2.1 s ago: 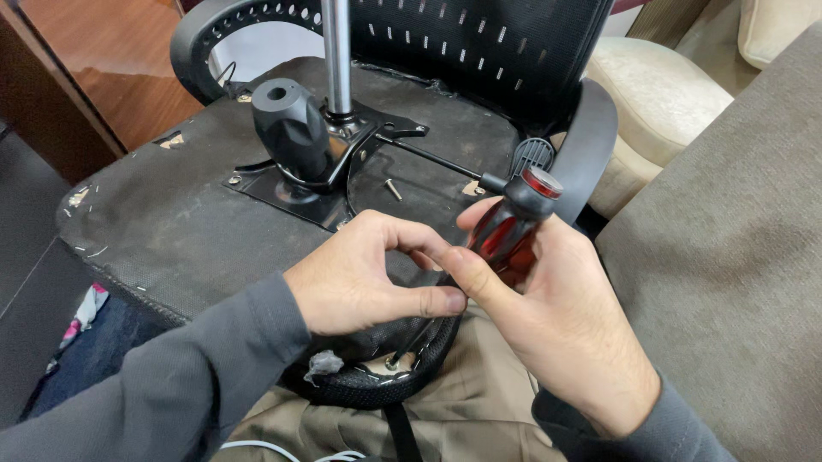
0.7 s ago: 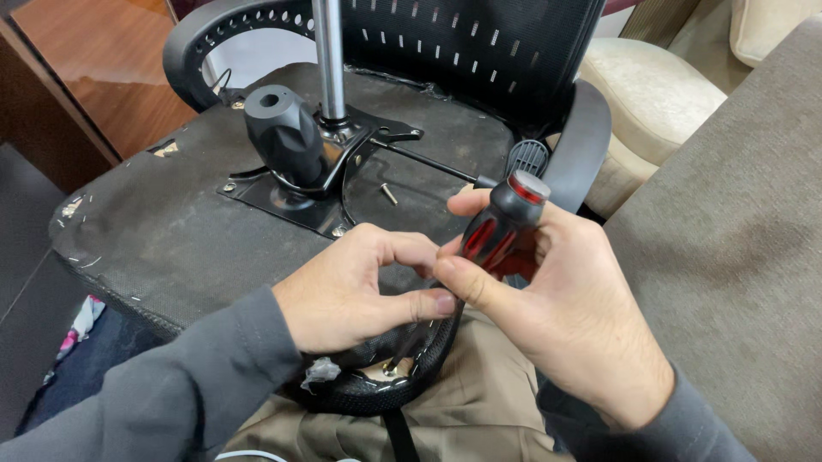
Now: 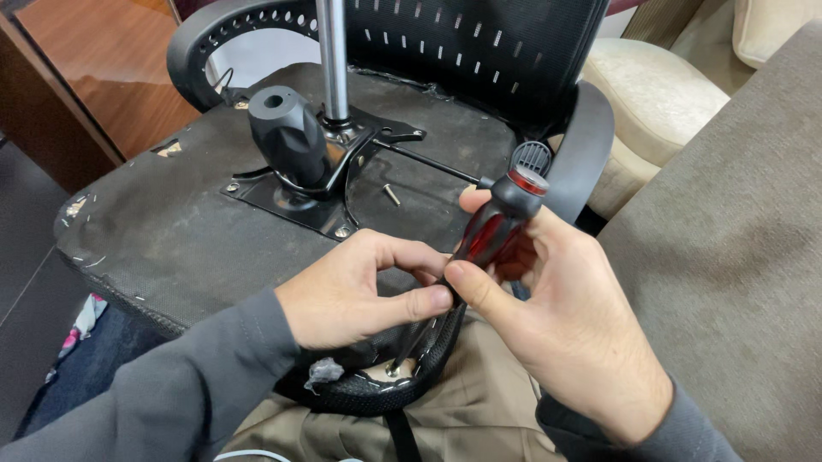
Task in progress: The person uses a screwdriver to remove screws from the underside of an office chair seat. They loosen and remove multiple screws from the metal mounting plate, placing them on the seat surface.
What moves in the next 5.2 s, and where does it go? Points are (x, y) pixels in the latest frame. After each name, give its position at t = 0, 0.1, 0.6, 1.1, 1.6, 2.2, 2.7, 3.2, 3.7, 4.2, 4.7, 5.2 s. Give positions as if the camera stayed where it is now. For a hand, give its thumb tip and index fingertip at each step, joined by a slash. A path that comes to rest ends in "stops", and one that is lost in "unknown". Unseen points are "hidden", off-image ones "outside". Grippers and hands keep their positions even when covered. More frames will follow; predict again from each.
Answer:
red and black screwdriver: (484, 240) (486, 240) (491, 241) (501, 246) (495, 231) (475, 237) (464, 244) (454, 239) (460, 232) (482, 236) (483, 236) (474, 231)
left hand: (449, 304)/(461, 292) (454, 305)/(462, 291) (452, 317)/(452, 288) (460, 326)/(460, 292) (458, 300)/(466, 278) (452, 322)/(439, 290) (441, 327)/(421, 296) (438, 323)/(434, 301) (437, 297)/(447, 282) (452, 319)/(446, 287) (451, 321)/(447, 288) (447, 310)/(452, 282)
right hand: (450, 270)/(460, 210) (449, 268)/(457, 213) (455, 268)/(469, 230) (451, 267)/(465, 234) (452, 254)/(465, 203) (433, 264)/(451, 234) (420, 284)/(430, 230) (430, 280)/(423, 206) (440, 265)/(437, 199) (437, 271)/(447, 249) (430, 267)/(435, 248) (434, 269)/(439, 192)

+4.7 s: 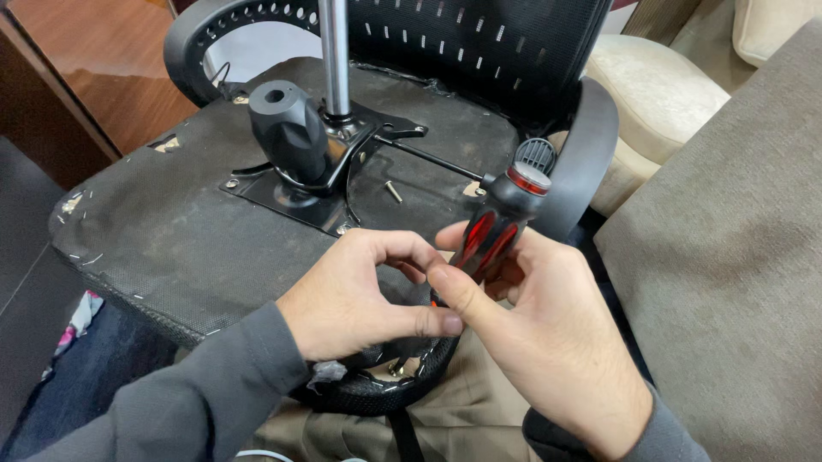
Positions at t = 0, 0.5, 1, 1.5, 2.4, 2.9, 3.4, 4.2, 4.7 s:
red and black screwdriver: (485, 241) (478, 237) (495, 240) (502, 247) (474, 244) (491, 247) stops
left hand: (453, 328)/(449, 294) (450, 317)/(455, 288) (422, 333)/(434, 314) (395, 387)/(395, 366) (431, 299)/(446, 284) (456, 300)/(462, 282) (462, 321)/(458, 292) (469, 320)/(454, 286) (470, 329)/(458, 294)
right hand: (432, 274)/(437, 253) (437, 276)/(442, 197) (464, 250)/(467, 209) (470, 262)/(480, 226) (452, 286)/(445, 215) (451, 276)/(457, 225) (455, 271)/(461, 233) (461, 262)/(458, 234) (454, 267)/(458, 231)

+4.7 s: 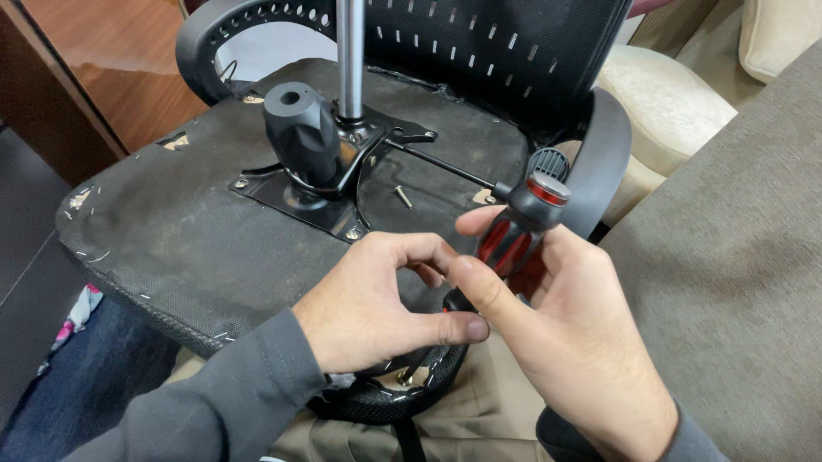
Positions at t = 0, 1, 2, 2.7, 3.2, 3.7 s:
left hand: (481, 336)/(467, 299) (478, 321)/(466, 294) (463, 326)/(447, 286) (473, 321)/(469, 283) (472, 330)/(464, 280) (471, 325)/(444, 288)
right hand: (467, 272)/(470, 235) (465, 271)/(478, 206) (472, 265)/(472, 208) (465, 263)/(478, 211) (466, 268)/(474, 209) (458, 267)/(465, 218)

